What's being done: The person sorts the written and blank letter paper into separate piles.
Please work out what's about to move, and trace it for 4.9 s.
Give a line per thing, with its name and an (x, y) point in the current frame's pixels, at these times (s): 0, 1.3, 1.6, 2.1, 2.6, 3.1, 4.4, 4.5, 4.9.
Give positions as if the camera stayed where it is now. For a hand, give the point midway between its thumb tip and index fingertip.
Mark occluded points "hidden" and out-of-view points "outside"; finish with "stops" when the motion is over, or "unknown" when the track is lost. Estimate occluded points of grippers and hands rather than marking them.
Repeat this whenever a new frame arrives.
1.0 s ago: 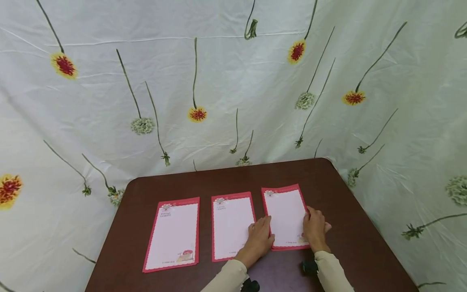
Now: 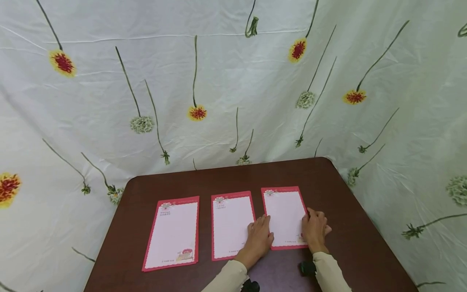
written red-bordered letter sheet: (234, 224) (234, 224) (234, 224) (234, 224) (234, 224) (232, 223) (178, 226) (177, 227) (175, 229)
left hand: (261, 224) (205, 224) (206, 224) (207, 223) (207, 222) (203, 220) (145, 225) (143, 226) (142, 228)
right hand: (297, 211) (243, 218) (242, 217) (241, 219) (242, 218) (241, 215) (189, 218) (188, 219) (184, 221)

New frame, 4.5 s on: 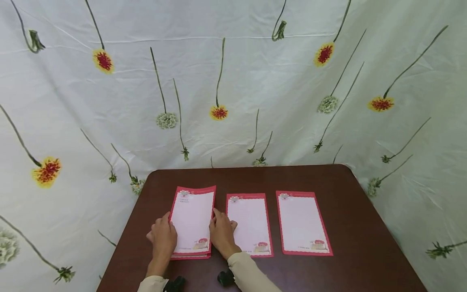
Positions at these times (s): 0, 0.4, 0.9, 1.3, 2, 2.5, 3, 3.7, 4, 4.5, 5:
blank red-bordered letter sheet: (249, 224) (249, 224) (249, 224) (249, 224) (249, 224) (249, 224) (249, 224) (247, 223) (248, 223) (263, 218) (291, 217)
left hand: (161, 217) (160, 219) (162, 222) (160, 224) (190, 216) (216, 223) (220, 224) (221, 224) (221, 220) (235, 218) (264, 220)
right hand: (203, 214) (200, 216) (201, 219) (201, 221) (220, 212) (253, 214) (259, 219) (256, 219) (257, 217) (274, 212) (302, 212)

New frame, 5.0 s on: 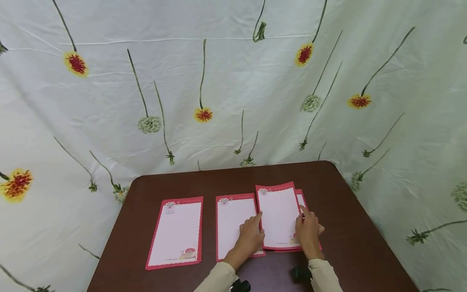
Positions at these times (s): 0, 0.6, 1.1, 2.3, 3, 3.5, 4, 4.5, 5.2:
blank red-bordered letter sheet: (279, 216) (290, 217) (288, 218) (292, 219) stops
left hand: (253, 220) (266, 224) (266, 229) (243, 220) (208, 225) (211, 225) (212, 224) stops
right hand: (290, 210) (301, 213) (300, 214) (281, 210) (247, 221) (245, 222) (244, 221) (247, 216) (251, 213)

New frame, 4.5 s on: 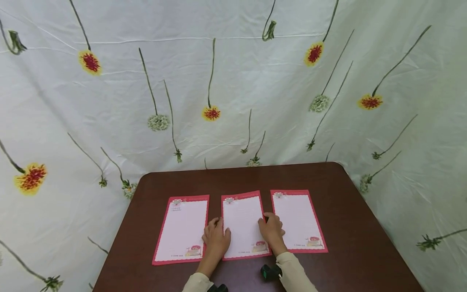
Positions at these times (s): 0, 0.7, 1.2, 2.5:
blank red-bordered letter sheet: (244, 224) (247, 221) (268, 216) (296, 218)
left hand: (217, 222) (219, 220) (240, 219) (275, 228)
right hand: (253, 216) (256, 212) (278, 208) (307, 211)

